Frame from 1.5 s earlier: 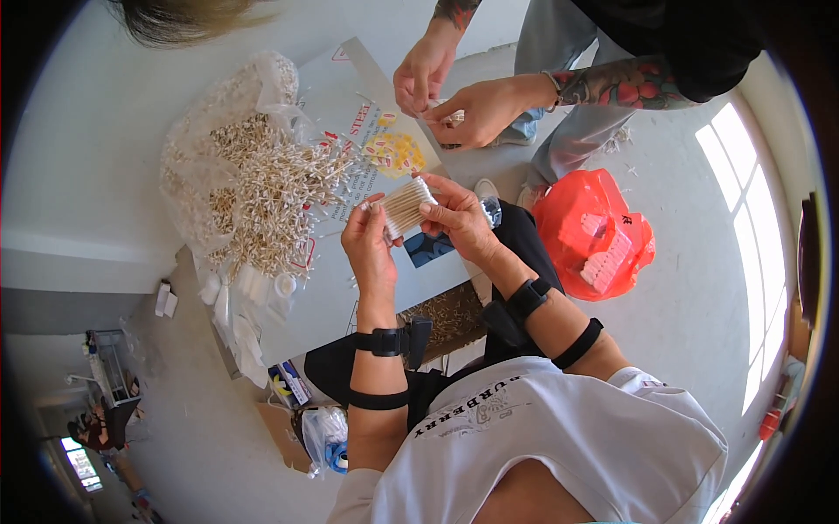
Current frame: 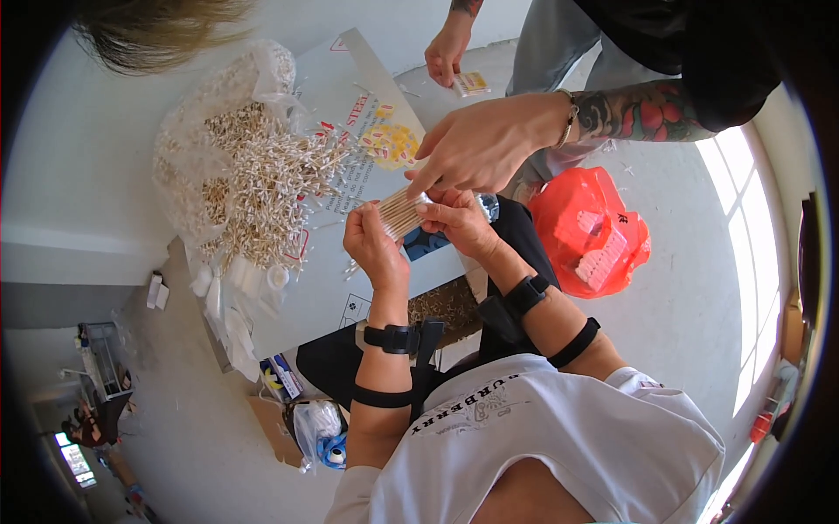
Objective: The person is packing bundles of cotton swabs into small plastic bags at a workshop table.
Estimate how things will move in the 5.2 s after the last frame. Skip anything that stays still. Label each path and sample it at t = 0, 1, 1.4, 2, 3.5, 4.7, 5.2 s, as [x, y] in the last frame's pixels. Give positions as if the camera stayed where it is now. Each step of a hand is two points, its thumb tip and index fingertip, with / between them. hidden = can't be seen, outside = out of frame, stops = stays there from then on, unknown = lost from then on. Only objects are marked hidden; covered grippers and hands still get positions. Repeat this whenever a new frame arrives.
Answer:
bundle of cotton swabs: [402, 211] [415, 203] [401, 208] [409, 216] [414, 231] [362, 256] [363, 256]
left hand: [364, 203]/[379, 207] [386, 206]/[391, 209] [376, 204]/[371, 199] [386, 199]/[392, 210] [381, 214]/[392, 226] [351, 264]/[349, 262] [385, 275]/[374, 262]
right hand: [418, 204]/[407, 183] [419, 188]/[406, 186] [398, 219]/[399, 212] [415, 212]/[415, 206] [418, 210]/[420, 213] [434, 148]/[435, 147] [493, 194]/[511, 183]

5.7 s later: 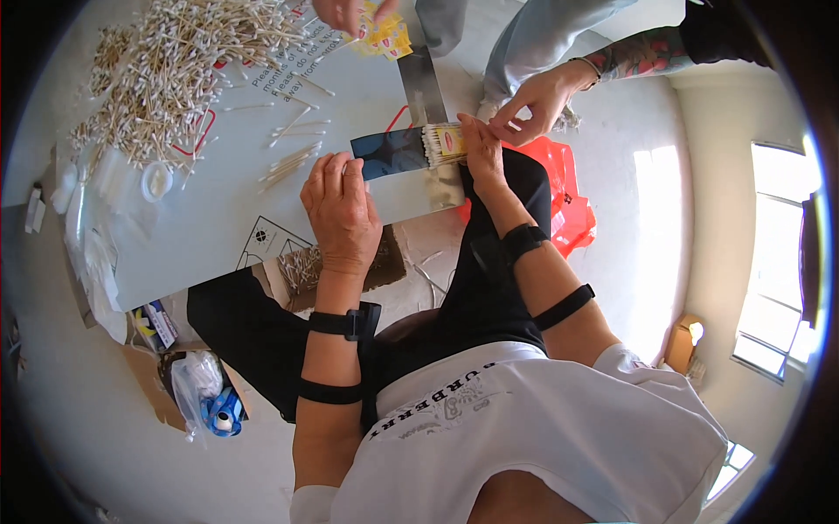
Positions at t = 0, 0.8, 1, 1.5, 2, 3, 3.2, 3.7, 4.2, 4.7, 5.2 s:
bundle of cotton swabs: [290, 165] [290, 165] [301, 163] [327, 158] [325, 160] [263, 147] stops
thick bundle of cotton swabs: [444, 143] [444, 143] [444, 143] [444, 143] [444, 143] [444, 145] [446, 145] [442, 146] [428, 147] [360, 146] [327, 142]
yellow paper label: [448, 141] [448, 141] [448, 141] [448, 141] [448, 141] [448, 141] [451, 144] [439, 146] [429, 147] [356, 148] [331, 141]
small clear plastic bag: [467, 141] [467, 141] [467, 141] [467, 141] [467, 141] [457, 143] [457, 144] [451, 146] [449, 146] [444, 147] [471, 142]
left hand: [359, 188]/[356, 160] [299, 199]/[275, 160] unknown
right hand: [462, 119]/[458, 116] [467, 160]/[476, 142] [400, 163]/[393, 145] [355, 149]/[345, 124] [367, 156]/[364, 132] [469, 117]/[451, 132] [463, 121]/[454, 138] [463, 123]/[451, 141] [464, 122]/[454, 143] [468, 122]/[455, 138] [344, 142]/[345, 120]

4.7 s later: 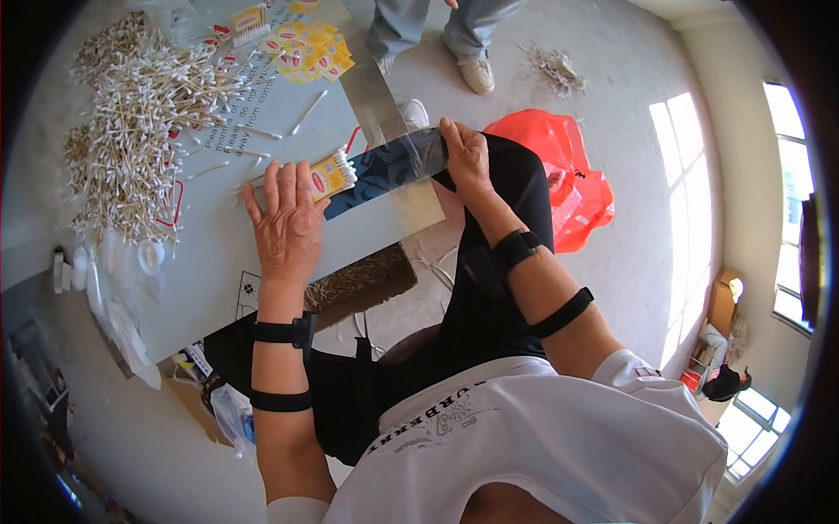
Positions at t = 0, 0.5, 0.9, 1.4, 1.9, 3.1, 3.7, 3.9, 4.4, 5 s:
thick bundle of cotton swabs: [326, 177] [293, 182] [301, 178] [284, 180] [281, 167] stops
yellow paper label: [324, 179] [294, 181] [297, 129] [270, 110] stops
left hand: [322, 203]/[303, 163] [299, 201]/[278, 163] [305, 203]/[278, 165] [298, 231]/[252, 201] [334, 251]/[299, 208] unknown
right hand: [443, 119]/[434, 138] [306, 179]/[302, 157] [301, 125]/[311, 122] [318, 191]/[310, 176] [341, 216]/[326, 208] [341, 226]/[342, 218] [343, 218]/[338, 208] [341, 216]/[332, 204] [341, 219]/[331, 203] [342, 220]/[338, 210]

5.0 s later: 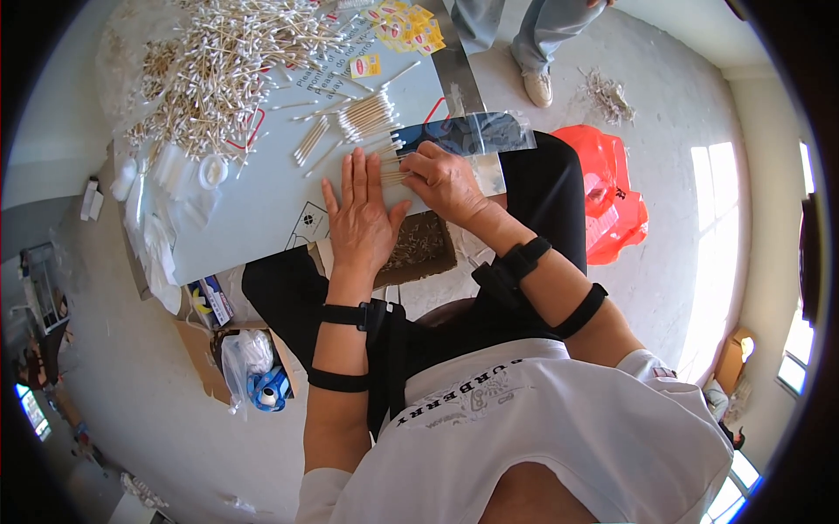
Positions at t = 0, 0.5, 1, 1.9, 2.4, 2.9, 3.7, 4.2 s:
row of cotton swabs: [391, 170] [392, 169] [393, 168] [393, 166] [394, 169] [395, 172] [399, 168] [419, 160]
right hand: [409, 179]/[407, 168] [411, 179]/[402, 147] [409, 180]/[401, 147] [410, 179]/[402, 147] [398, 138]/[396, 128] [396, 153]/[393, 145] [419, 141]/[411, 120] [429, 147]/[425, 133]

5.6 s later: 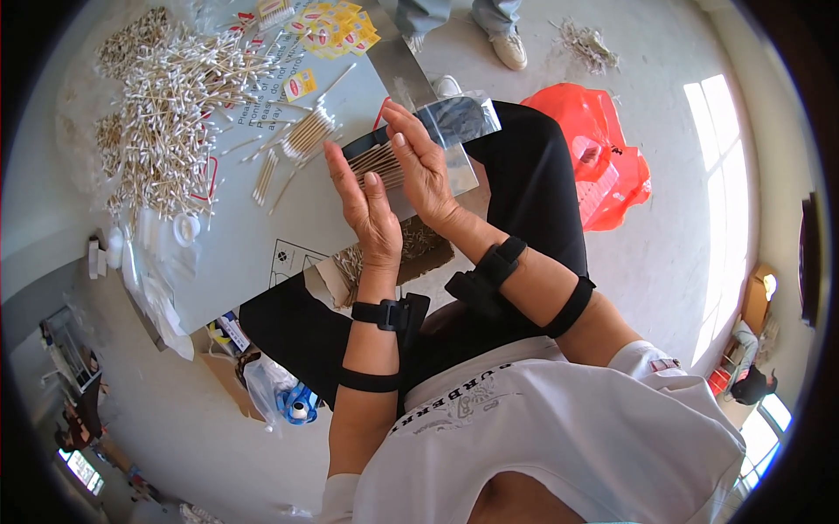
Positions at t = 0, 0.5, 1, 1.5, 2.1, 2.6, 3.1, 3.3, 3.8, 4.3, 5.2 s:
row of cotton swabs: [376, 168] [372, 172] [369, 172] [367, 172] [372, 169] [386, 165] [389, 168] [390, 168] [388, 165] [388, 162] [398, 159]
left hand: [368, 171]/[328, 144] [388, 192]/[339, 159] unknown
right hand: [396, 134]/[383, 110] [390, 161]/[383, 145] [377, 167]/[380, 162] [375, 167]/[380, 165] [392, 162]/[395, 159] [413, 163]/[405, 147] [408, 170]/[412, 165] [415, 180]/[411, 161] [407, 144]/[395, 116] [422, 217]/[424, 188] [409, 153]/[398, 121]

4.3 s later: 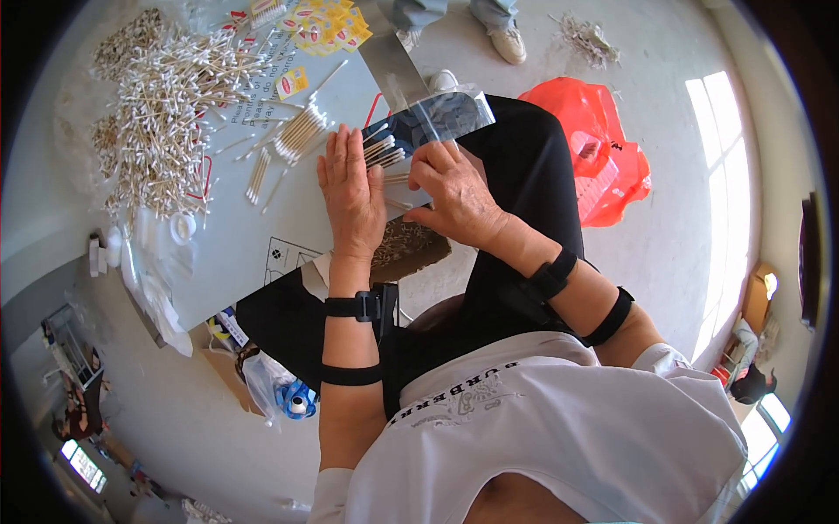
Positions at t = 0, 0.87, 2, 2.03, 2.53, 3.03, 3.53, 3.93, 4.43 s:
row of cotton swabs: [381, 159] [392, 155] [403, 125] [403, 125] [416, 118] [427, 126] [428, 127] [420, 128] [406, 132]
small clear plastic bag: [460, 113] [460, 113] [476, 108] [477, 108] [469, 99] [466, 106] [463, 113] [456, 115] [450, 116]
left hand: [379, 165]/[356, 130] [403, 177]/[370, 134] [411, 143]/[381, 105] [412, 144]/[383, 106] [431, 145]/[404, 100] [441, 144]/[406, 98] [437, 144]/[403, 99] [434, 147]/[399, 100] [411, 151]/[387, 107]
right hand: [416, 214]/[418, 184] [402, 149]/[391, 117] [426, 128]/[434, 128] [427, 129]/[435, 128] [428, 131]/[438, 129] [447, 117]/[454, 117] [458, 113]/[471, 126] [453, 115]/[470, 127] [452, 117]/[470, 128]

